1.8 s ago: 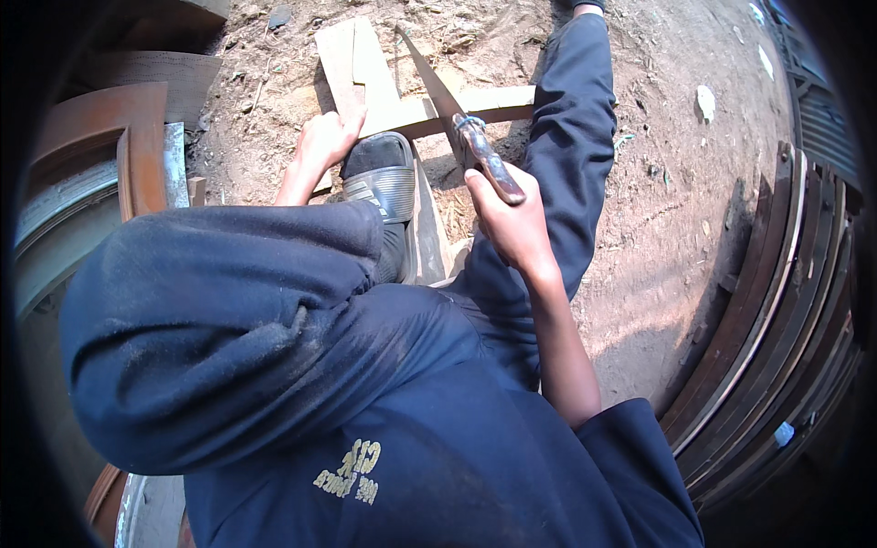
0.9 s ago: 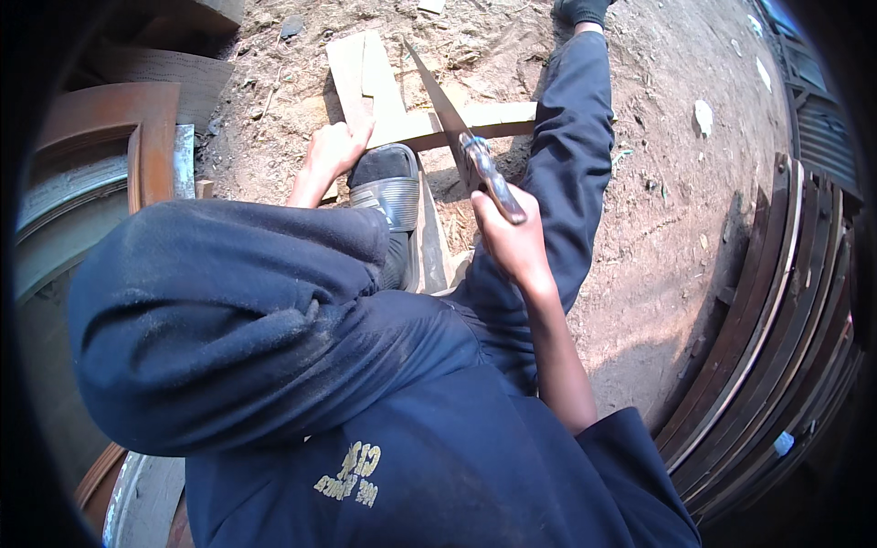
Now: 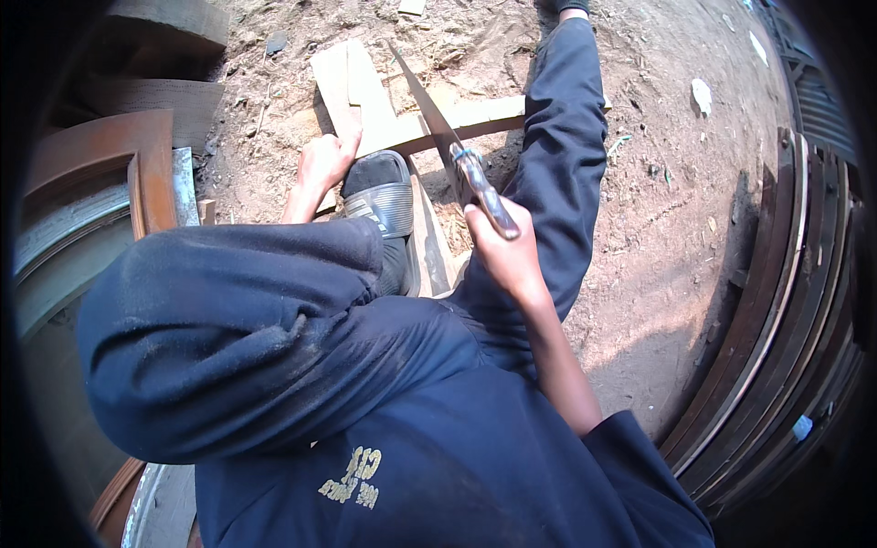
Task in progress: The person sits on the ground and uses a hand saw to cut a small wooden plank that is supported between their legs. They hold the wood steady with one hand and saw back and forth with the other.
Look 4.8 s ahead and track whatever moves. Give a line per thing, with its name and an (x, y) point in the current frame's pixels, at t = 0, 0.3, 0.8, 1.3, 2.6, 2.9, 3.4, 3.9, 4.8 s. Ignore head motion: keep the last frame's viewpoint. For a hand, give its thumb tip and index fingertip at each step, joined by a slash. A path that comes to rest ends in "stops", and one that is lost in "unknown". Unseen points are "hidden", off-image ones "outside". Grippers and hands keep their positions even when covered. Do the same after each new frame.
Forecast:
hand saw: (454, 147) (462, 148) (454, 134) (446, 133) (439, 123) (457, 183) (460, 158) (441, 128) (456, 156)
right hand: (478, 217)/(486, 233) (474, 213)/(483, 231) (467, 200)/(476, 220) (463, 198)/(472, 215) (454, 196)/(462, 213) (468, 254)/(475, 266) (466, 225)/(474, 243) (455, 204)/(465, 221) (468, 228)/(476, 243)

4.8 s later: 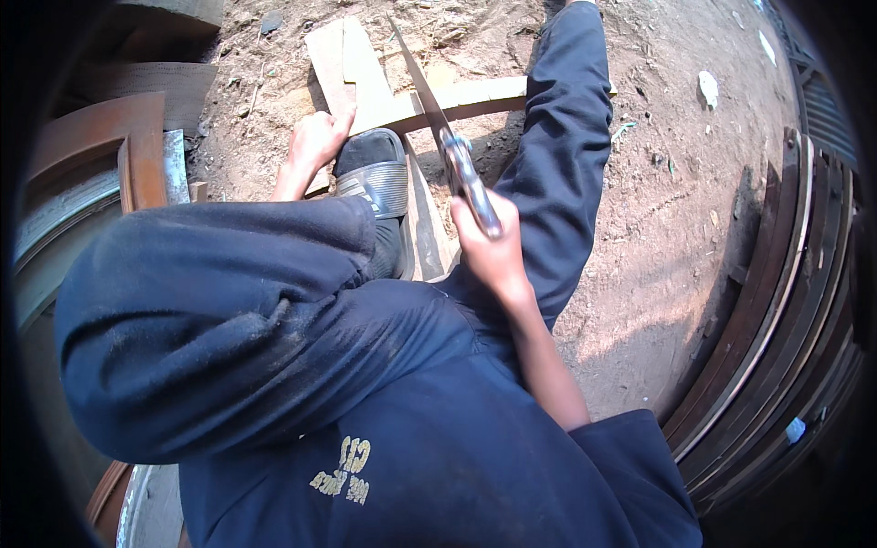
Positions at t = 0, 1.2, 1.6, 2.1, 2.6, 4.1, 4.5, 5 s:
hand saw: (447, 134) (457, 180) (453, 173) (463, 176) (445, 114) (448, 124) (452, 117) (444, 123)
left hand: (355, 110)/(333, 139) (347, 114)/(328, 142) (350, 110)/(327, 140) (347, 109)/(327, 141) (336, 108)/(324, 131) (282, 136)/(283, 140) (214, 130)/(209, 106) (388, 99)/(363, 105)
right hand: (460, 209)/(468, 225) (470, 254)/(479, 268) (464, 247)/(472, 261) (473, 253)/(483, 264) (460, 176)/(469, 195) (467, 187)/(478, 209) (475, 180)/(484, 199) (469, 191)/(477, 209)

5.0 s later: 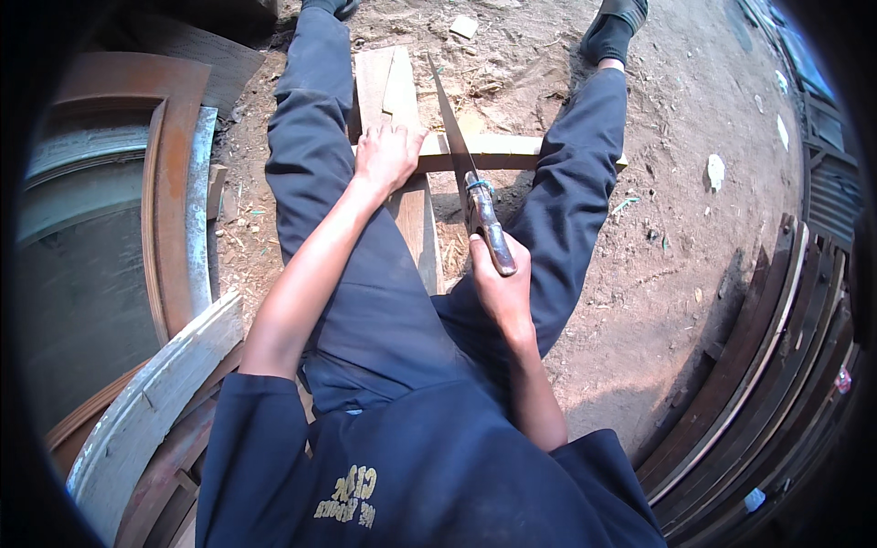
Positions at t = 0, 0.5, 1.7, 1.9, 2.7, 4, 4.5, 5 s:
hand saw: (469, 173) (470, 175) (472, 191) (476, 185) (468, 159) (457, 167) (452, 169) (461, 167)
left hand: (421, 135)/(396, 134) (432, 139)/(415, 138) (429, 139)/(416, 143) (435, 148)/(416, 141) (426, 172)/(409, 128) (422, 177)/(411, 145) (413, 176)/(389, 141) (416, 182)/(403, 147)
right hand: (477, 239)/(481, 257) (477, 242)/(482, 259) (483, 260)/(486, 279) (484, 249)/(487, 269) (469, 221)/(473, 238) (459, 235)/(464, 252) (449, 233)/(455, 247) (472, 232)/(476, 252)

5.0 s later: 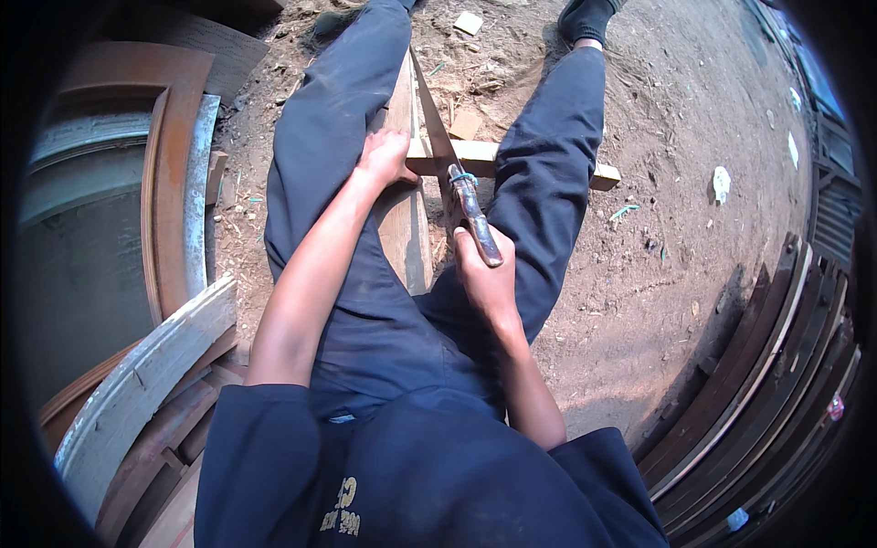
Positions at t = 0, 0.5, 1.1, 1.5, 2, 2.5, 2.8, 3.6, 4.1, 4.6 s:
hand saw: (452, 166) (451, 163) (442, 160) (455, 165) (455, 182) (454, 180) (455, 199) (456, 201) (447, 192) (458, 163)
curved light wooden plank: (473, 158) (480, 158) (484, 163) (480, 156) (481, 155) (483, 153) (482, 152) (484, 154) (481, 152) (491, 153)
left hand: (412, 178)/(400, 142) (428, 179)/(418, 141) (445, 181)/(434, 143) (436, 179)/(423, 138) (427, 174)/(417, 133) (431, 171)/(422, 133) stops
right hand: (460, 232)/(463, 251) (453, 231)/(455, 249) (445, 224)/(446, 243) (456, 235)/(460, 256) (454, 244)/(455, 263) (454, 243)/(456, 264) (455, 261)/(456, 280) (452, 256)/(454, 275) (447, 248)/(448, 264) (451, 222)/(452, 240)

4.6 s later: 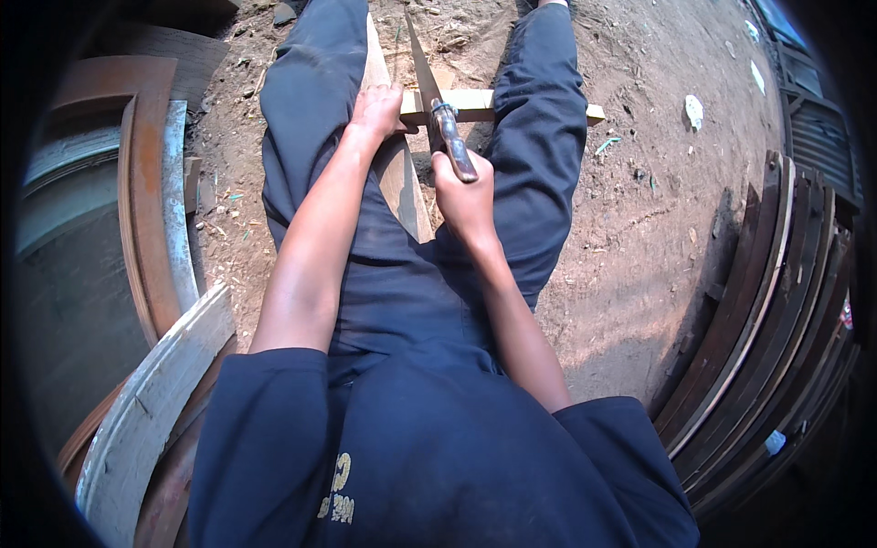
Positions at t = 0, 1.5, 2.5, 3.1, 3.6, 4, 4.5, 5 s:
hand saw: (437, 105) (443, 164) (434, 111) (438, 114) (441, 150) (436, 142) (438, 151) (431, 119)
left hand: (405, 130)/(391, 96) (396, 124)/(384, 100) (395, 112)/(387, 101) (397, 123)/(385, 102) (399, 129)/(385, 102) stops
right hand: (441, 164)/(445, 182) (445, 227)/(451, 241) (446, 171)/(449, 190) (442, 178)/(446, 195) (448, 210)/(450, 225) (445, 204)/(452, 223) (447, 212)/(449, 227) (436, 181)/(442, 197)

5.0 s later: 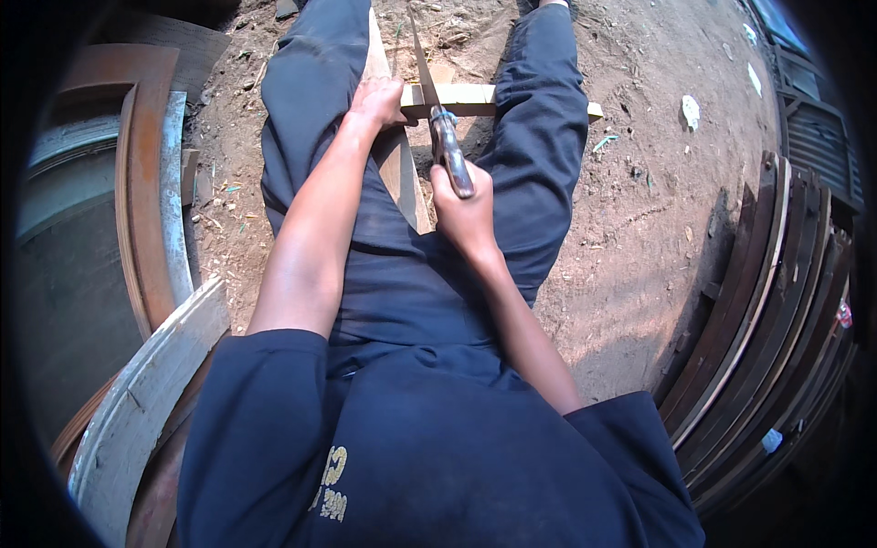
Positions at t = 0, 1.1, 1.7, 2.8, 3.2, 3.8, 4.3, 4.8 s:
hand saw: (437, 110) (446, 150) (439, 98) (444, 141) (444, 141) (438, 89) (440, 84) (437, 110)
right hand: (440, 172)/(445, 187) (449, 208)/(455, 225) (443, 164)/(448, 183) (450, 199)/(453, 215) (451, 198)/(457, 217) (442, 148)/(448, 168) (443, 146)/(447, 163) (444, 177)/(449, 195)

